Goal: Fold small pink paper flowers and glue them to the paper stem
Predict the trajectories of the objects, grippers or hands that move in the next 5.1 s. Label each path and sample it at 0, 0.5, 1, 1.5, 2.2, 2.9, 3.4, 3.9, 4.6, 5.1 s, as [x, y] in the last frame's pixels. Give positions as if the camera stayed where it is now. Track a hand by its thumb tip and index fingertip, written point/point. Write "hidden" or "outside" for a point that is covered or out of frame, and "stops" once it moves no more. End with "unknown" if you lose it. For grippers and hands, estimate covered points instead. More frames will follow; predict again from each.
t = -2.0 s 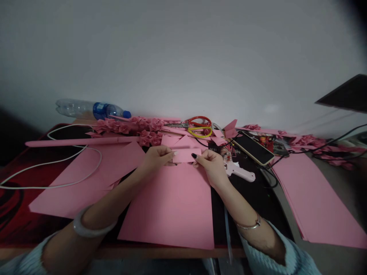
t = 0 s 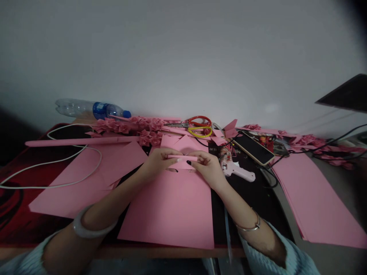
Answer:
left hand: [182, 161]/[185, 157] [182, 161]/[184, 158] [182, 162]/[184, 159] [182, 162]/[183, 159] [182, 160]/[183, 158] [181, 163]/[183, 159] [180, 164]/[183, 155] [183, 170]/[188, 158] [182, 168]/[185, 156] [181, 164]/[183, 159]
right hand: [188, 162]/[187, 157] [189, 162]/[188, 158] [188, 163]/[187, 158] [188, 164]/[187, 158] [188, 164]/[186, 157] [187, 165]/[186, 158] [187, 165]/[185, 164] [186, 166]/[189, 172] [188, 159]/[200, 169] [189, 160]/[190, 166]

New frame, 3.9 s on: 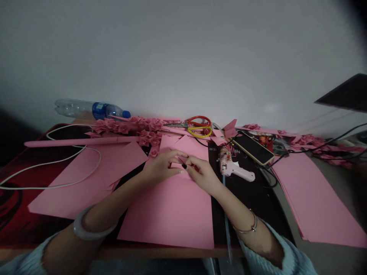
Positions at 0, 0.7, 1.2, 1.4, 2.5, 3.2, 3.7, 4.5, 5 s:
small pink paper square: [179, 167] [182, 166] [181, 164] [182, 166] [185, 162] [186, 160] [184, 158] [183, 160] [185, 163]
left hand: [183, 170]/[188, 158] [182, 168]/[184, 157] [180, 165]/[183, 159] [180, 164]/[183, 165] [178, 155]/[167, 162] [182, 168]/[186, 151] [178, 153]/[173, 167] [174, 155]/[179, 153] [168, 152]/[168, 158]
right hand: [186, 166]/[189, 172] [188, 159]/[200, 170] [189, 160]/[190, 166] [188, 162]/[190, 170] [194, 156]/[198, 168] [195, 152]/[199, 165] [187, 161]/[193, 154] [194, 160]/[191, 154] [207, 159]/[203, 158]

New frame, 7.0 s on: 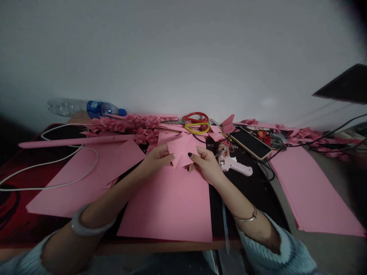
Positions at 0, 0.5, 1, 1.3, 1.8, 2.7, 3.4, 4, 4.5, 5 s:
small pink paper square: [182, 150] [183, 154] [182, 157] [184, 158] [184, 148] [180, 147] [182, 155] [185, 155] [188, 145] [189, 144]
left hand: [181, 158]/[184, 152] [179, 155]/[182, 150] [174, 155]/[177, 151] [173, 154]/[177, 152] [167, 146]/[168, 141] [169, 140]/[167, 146] [179, 152]/[176, 159] [184, 152]/[182, 161] [187, 149]/[186, 159] [189, 153]/[187, 163]
right hand: [188, 154]/[191, 159] [189, 154]/[191, 153] [196, 158]/[191, 152] [201, 155]/[194, 153] [205, 152]/[199, 146] [190, 150]/[191, 155] [187, 153]/[189, 159] [190, 147]/[190, 164] [195, 145]/[194, 158] [196, 148]/[195, 159]

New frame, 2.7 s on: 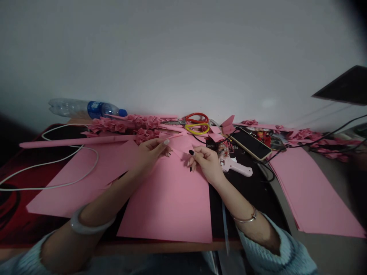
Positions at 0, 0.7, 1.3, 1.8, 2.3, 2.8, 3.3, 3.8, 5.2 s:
small pink paper square: [180, 147] [182, 155] [185, 156] [188, 145] [189, 145] [191, 141] [188, 142] [189, 142] [185, 148]
left hand: [169, 141]/[167, 146] [179, 152]/[176, 160] [184, 153]/[181, 161] [187, 150]/[186, 160] [189, 153]/[187, 164] [192, 151]/[193, 160] unknown
right hand: [190, 151]/[191, 156] [187, 153]/[189, 159] [189, 148]/[190, 165] [195, 145]/[194, 159] [195, 149]/[195, 159] [196, 152]/[188, 158] [191, 150]/[187, 159] [187, 149]/[188, 161] [191, 144]/[191, 156]

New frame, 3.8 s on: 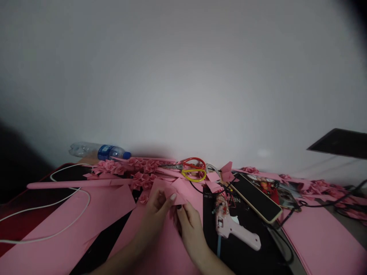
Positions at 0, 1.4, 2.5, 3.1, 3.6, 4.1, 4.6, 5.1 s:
small pink paper square: [179, 194] [176, 200] [177, 202] [178, 207] [180, 204] stops
left hand: [176, 194]/[168, 202] [167, 206]/[167, 205] [179, 203]/[170, 215] [177, 201]/[174, 210] [174, 201]/[174, 204] [173, 201]/[175, 205] [173, 202]/[175, 209] [170, 199]/[168, 213]
right hand: [177, 204]/[177, 219] [181, 197]/[181, 212] [177, 201]/[179, 215] [178, 200]/[181, 215] [173, 205]/[173, 221] [173, 204]/[174, 221] [174, 203]/[173, 219] [173, 204]/[172, 222]

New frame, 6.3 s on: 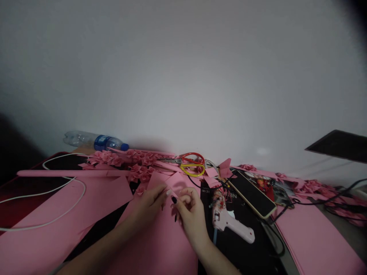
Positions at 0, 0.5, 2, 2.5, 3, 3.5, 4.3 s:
small pink paper square: [173, 196] [173, 196] [171, 198] [169, 202] [171, 216] [170, 203] [172, 192]
left hand: [170, 191]/[165, 202] [169, 192]/[166, 203] [175, 199]/[173, 204] [179, 209]/[169, 209] [179, 220]/[176, 220] [179, 202]/[170, 211] [165, 181]/[158, 189]
right hand: [174, 196]/[180, 198] [175, 195]/[179, 202] [178, 193]/[179, 205] [174, 197]/[179, 210] [174, 199]/[181, 218] [175, 198]/[177, 213] [184, 195]/[187, 212]

